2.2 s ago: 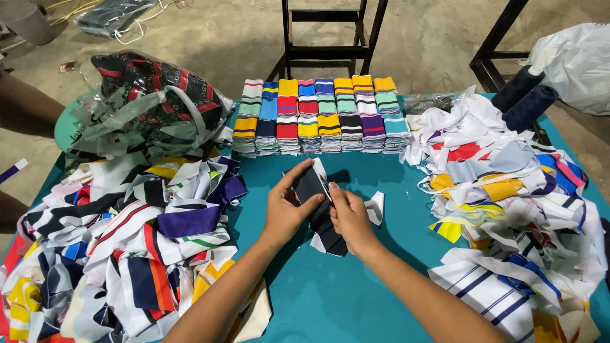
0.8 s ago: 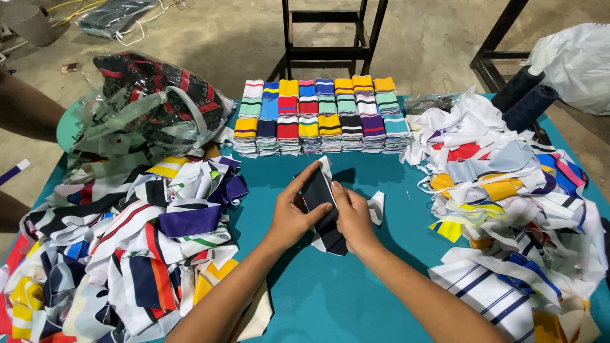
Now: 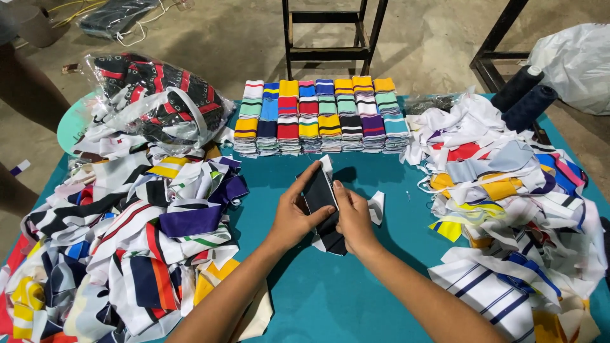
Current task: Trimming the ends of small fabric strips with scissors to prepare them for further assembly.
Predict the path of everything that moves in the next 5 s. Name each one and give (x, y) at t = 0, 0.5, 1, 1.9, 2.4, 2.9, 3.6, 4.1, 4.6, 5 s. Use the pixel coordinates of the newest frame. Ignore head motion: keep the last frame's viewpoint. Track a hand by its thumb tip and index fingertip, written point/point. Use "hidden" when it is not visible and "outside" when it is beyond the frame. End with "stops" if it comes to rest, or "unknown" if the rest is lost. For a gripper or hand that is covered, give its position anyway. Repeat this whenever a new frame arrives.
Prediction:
black fabric strip with white edging: (322, 203) (323, 206) (325, 206) (323, 205) (326, 206) (327, 206) (333, 209) (324, 211) stops
small thread snips: (335, 188) (337, 188) (339, 187) (338, 186) (340, 183) (341, 184) (360, 175) (341, 183) stops
left hand: (334, 209)/(318, 162) (337, 214)/(324, 165) (336, 215)/(325, 165) (335, 214)/(322, 162) (340, 219)/(327, 166) (340, 219)/(329, 166) (345, 231)/(326, 168) (320, 190)/(311, 214) (310, 192)/(285, 157) (318, 191)/(322, 175)
right hand: (335, 180)/(332, 204) (337, 184)/(330, 193) (335, 181)/(333, 187) (330, 180)/(337, 185) (332, 169)/(329, 202) (339, 177)/(339, 205) (338, 173)/(348, 184) (324, 185)/(328, 195) (327, 185)/(327, 188) (326, 188)/(325, 190)

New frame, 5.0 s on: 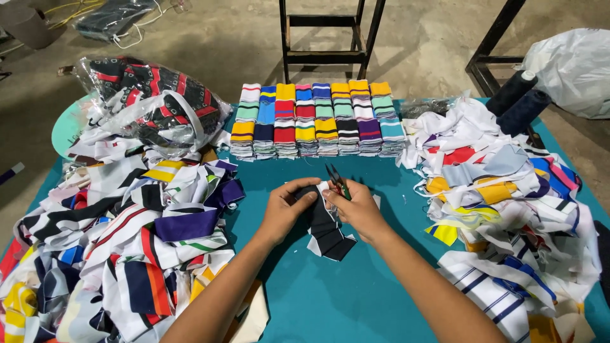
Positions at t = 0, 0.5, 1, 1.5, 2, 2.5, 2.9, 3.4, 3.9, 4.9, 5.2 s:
small thread snips: (338, 183) (344, 181) (326, 190) stops
left hand: (315, 194)/(319, 179) (307, 188)/(314, 176) (312, 192)/(308, 163) (319, 202)/(315, 166) (318, 200)/(312, 162) (318, 202)/(310, 162) (318, 201)/(310, 161) (320, 202)/(313, 162) (319, 204)/(311, 163) (322, 206)/(315, 164) (323, 207)/(316, 165)
right hand: (323, 192)/(322, 193) (332, 182)/(328, 183) (329, 180)/(328, 215) (327, 183)/(329, 215) stops

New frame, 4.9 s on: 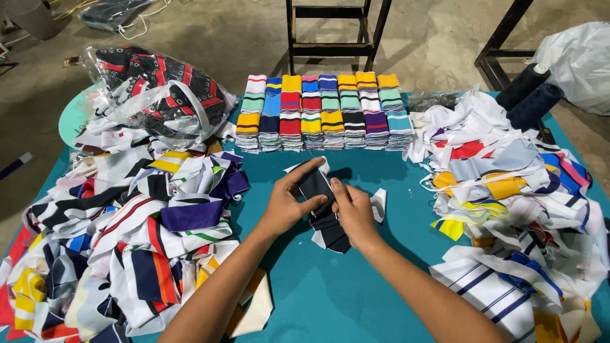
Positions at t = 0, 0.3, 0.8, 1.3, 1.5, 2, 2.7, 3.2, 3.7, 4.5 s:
left hand: (328, 199)/(321, 156) (328, 200)/(322, 157) (328, 202)/(323, 159) (330, 204)/(322, 157) (331, 205)/(323, 157) (332, 207)/(323, 157) (331, 210)/(323, 157) (332, 212)/(323, 158) (334, 216)/(325, 158) (336, 218)/(326, 158)

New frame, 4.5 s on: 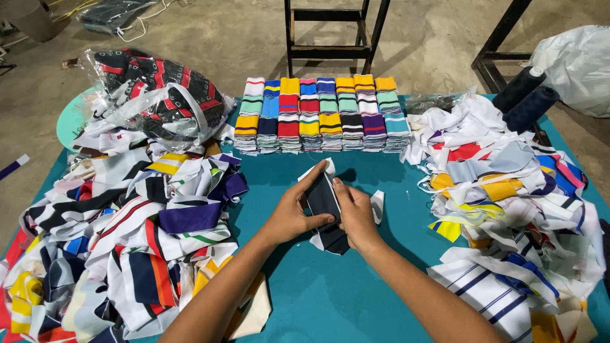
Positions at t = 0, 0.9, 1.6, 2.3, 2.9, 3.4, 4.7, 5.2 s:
black fabric strip with white edging: (324, 205) (324, 206) (325, 206) (315, 214) (319, 212) (318, 214) (309, 213) (307, 212)
left hand: (334, 221)/(324, 160) (334, 225)/(324, 160) (334, 226)/(325, 161) (315, 187)/(318, 156) (319, 196)/(323, 169) (320, 199)/(322, 167) (314, 194)/(315, 175) (314, 193)/(314, 171)
right hand: (334, 180)/(336, 208) (333, 176)/(333, 206) (335, 178)/(335, 206) (333, 180)/(332, 194) (331, 193)/(329, 193) (330, 194)/(330, 195) (336, 177)/(339, 206) (337, 177)/(347, 202)

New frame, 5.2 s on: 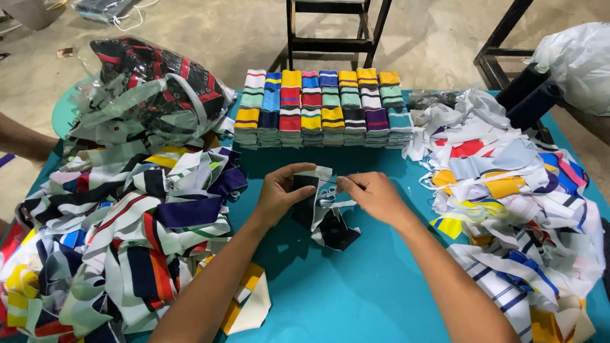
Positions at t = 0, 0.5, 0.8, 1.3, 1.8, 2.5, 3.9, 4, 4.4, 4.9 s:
black fabric strip with white edging: (308, 208) (310, 210) (310, 210) (310, 210) (310, 211) (311, 212) (319, 210) (319, 210) (318, 209) (319, 202)
small thread snips: (338, 182) (333, 183) (332, 183) (332, 183) (331, 184) (329, 183) (324, 183) (324, 184) (325, 183) (331, 181)
left hand: (315, 189)/(316, 166) (319, 197)/(321, 170) (320, 196)/(323, 170) (319, 198)/(322, 170) (320, 199)/(323, 170) (323, 201)/(325, 170) (325, 210)/(328, 171) (326, 209)/(329, 169) (325, 210)/(328, 167) (324, 208)/(330, 177)
right hand: (340, 173)/(349, 198) (337, 176)/(349, 202) (334, 174)/(349, 202) (337, 177)/(343, 201) (335, 175)/(346, 201) (335, 178)/(337, 200) (326, 179)/(331, 204) (328, 179)/(338, 205) (328, 179)/(345, 205) (333, 173)/(341, 201)

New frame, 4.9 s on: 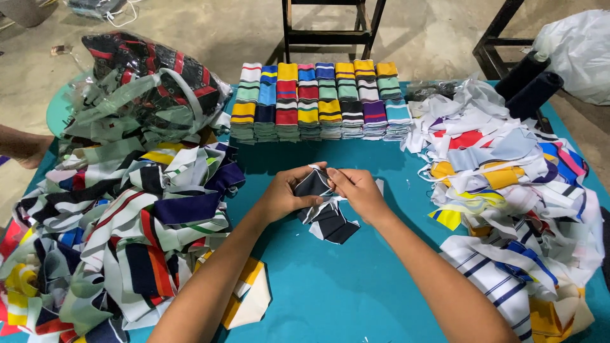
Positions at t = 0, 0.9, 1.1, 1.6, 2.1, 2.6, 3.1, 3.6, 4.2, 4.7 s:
black fabric strip with white edging: (316, 196) (318, 198) (318, 199) (319, 198) (320, 206) (309, 196) (304, 190) (309, 195) (260, 171) (260, 171)
small thread snips: (328, 174) (328, 175) (328, 175) (329, 174) (338, 167) (339, 178) (364, 164) (366, 163) (338, 186) hidden
white fabric trimming: (379, 187) (379, 187) (379, 187) (379, 187) (379, 187) (332, 192) (362, 187) (364, 186) (338, 180) (369, 189)
left hand: (322, 202)/(327, 170) (315, 174)/(321, 174) (318, 177)/(322, 178) (319, 177)/(323, 175) (322, 181)/(330, 176) (301, 166)/(302, 139) (264, 144)/(260, 141) (281, 165)/(289, 165) (241, 142)/(267, 148) (242, 141)/(276, 154)
right hand: (330, 167)/(339, 195) (329, 169)/(340, 198) (329, 167)/(343, 196) (330, 168)/(339, 196) (343, 160)/(340, 183) (327, 190)/(325, 170) (363, 169)/(359, 162) (370, 169)/(364, 163) (356, 193)/(343, 185) (371, 202)/(362, 181)

